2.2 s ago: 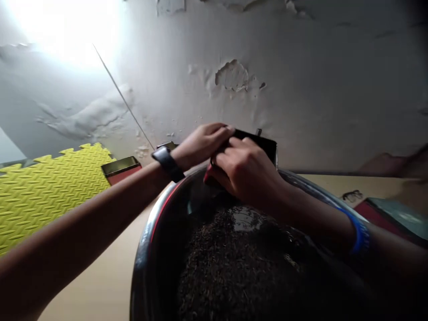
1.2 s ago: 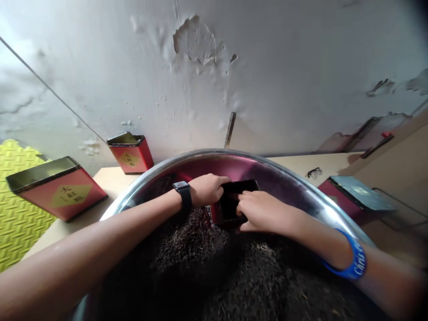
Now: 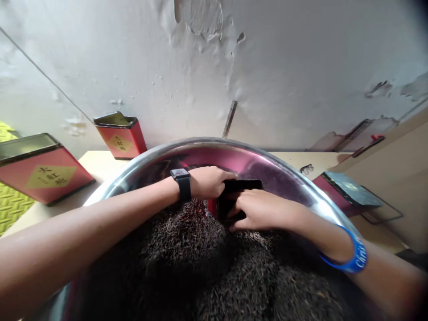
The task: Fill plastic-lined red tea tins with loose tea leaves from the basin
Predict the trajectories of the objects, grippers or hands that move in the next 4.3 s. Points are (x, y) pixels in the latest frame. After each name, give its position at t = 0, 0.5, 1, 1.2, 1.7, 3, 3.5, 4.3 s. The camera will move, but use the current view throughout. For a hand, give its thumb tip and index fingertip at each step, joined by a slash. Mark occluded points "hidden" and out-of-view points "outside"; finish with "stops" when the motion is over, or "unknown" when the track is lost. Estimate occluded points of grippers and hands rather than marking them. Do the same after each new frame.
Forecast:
red rectangular tea tin: (229, 203) (224, 200) (223, 198) (223, 196) stops
black tin lid with gold interior: (237, 193) (234, 190) (233, 188) (233, 186) (232, 186) (262, 216) stops
clear plastic liner bag: hidden hidden hidden hidden hidden (220, 193) (221, 192) (233, 180)
left hand: (225, 185)/(237, 182) (220, 179)/(230, 178) (220, 174)/(229, 174) (220, 173)/(229, 172) (220, 172)/(229, 171) (217, 173)/(225, 175) (217, 172)/(225, 170) (224, 165)/(222, 173)
right hand: (234, 229)/(228, 220) (233, 227)/(225, 207) (231, 214)/(219, 189) (229, 213)/(215, 193) (229, 209)/(218, 184) (233, 182)/(231, 185) (230, 189)/(225, 188) (248, 181)/(242, 186)

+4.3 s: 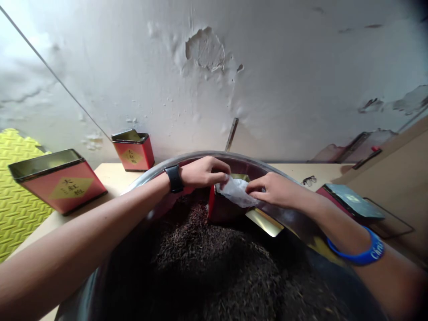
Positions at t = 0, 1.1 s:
clear plastic liner bag: (237, 192) (236, 180)
left hand: (229, 177)/(227, 185) (221, 195)/(223, 170)
right hand: (250, 192)/(245, 197) (248, 184)/(254, 175)

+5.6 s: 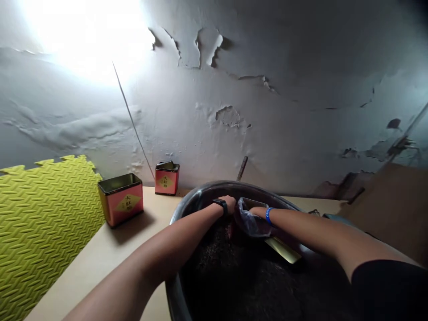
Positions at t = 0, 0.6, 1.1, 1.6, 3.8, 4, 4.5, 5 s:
red rectangular tea tin: (246, 226) (246, 224) (253, 218) (257, 223) (273, 274) (277, 276) (275, 276) (273, 278)
clear plastic liner bag: (253, 220) (254, 216) (256, 214) (256, 218) (280, 297) (285, 298) (282, 294) (281, 295)
left hand: (235, 211)/(234, 210) (235, 200)/(235, 202) (250, 203)/(249, 194) (247, 207)/(247, 200) outside (267, 292)/(280, 270) (252, 279)/(255, 262) (256, 282)/(261, 265)

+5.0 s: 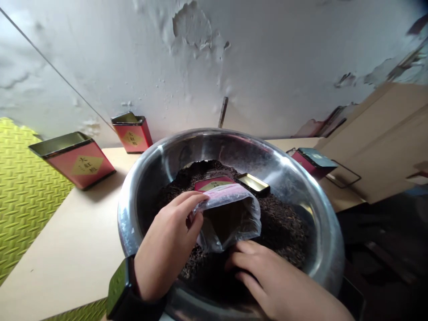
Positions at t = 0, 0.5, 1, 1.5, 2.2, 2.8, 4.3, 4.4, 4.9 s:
right hand: (241, 275)/(230, 278) (244, 250)/(227, 237) (233, 272)/(226, 268) (235, 271)/(216, 264) (233, 263)/(221, 252) (224, 292)/(222, 290) (233, 268)/(224, 231) (229, 276)/(220, 256) (224, 292)/(225, 281)

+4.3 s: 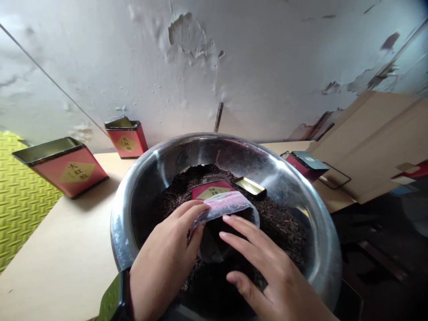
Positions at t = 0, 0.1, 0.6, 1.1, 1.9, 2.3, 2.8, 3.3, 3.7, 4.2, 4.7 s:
right hand: (233, 278)/(223, 238) (230, 287)/(220, 265) (225, 304)/(226, 292) (236, 262)/(225, 238) (226, 289)/(228, 292) (235, 268)/(227, 240) (223, 304)/(228, 304) (232, 278)/(219, 262) (225, 304)/(224, 305) (231, 277)/(232, 297) (233, 271)/(221, 267)

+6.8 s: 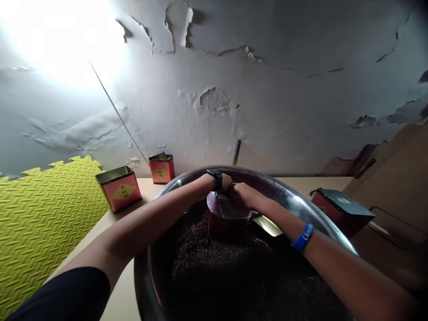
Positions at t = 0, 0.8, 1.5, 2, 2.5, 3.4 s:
red rectangular tea tin: (227, 218) (229, 208) (229, 195) (235, 204) (235, 219) (235, 209)
clear plastic liner bag: (228, 204) (230, 198) (231, 188) (235, 202) (234, 216) (234, 206)
left hand: (227, 189)/(227, 189) (230, 180)/(229, 180) (229, 179)/(230, 182) (231, 191)/(228, 192) (228, 205)/(235, 203) (224, 195)/(231, 193)
right hand: (227, 190)/(224, 196) (232, 184)/(230, 184) (223, 198)/(221, 199) (226, 243)/(224, 234) (232, 254)/(230, 261) (220, 246)/(217, 239)

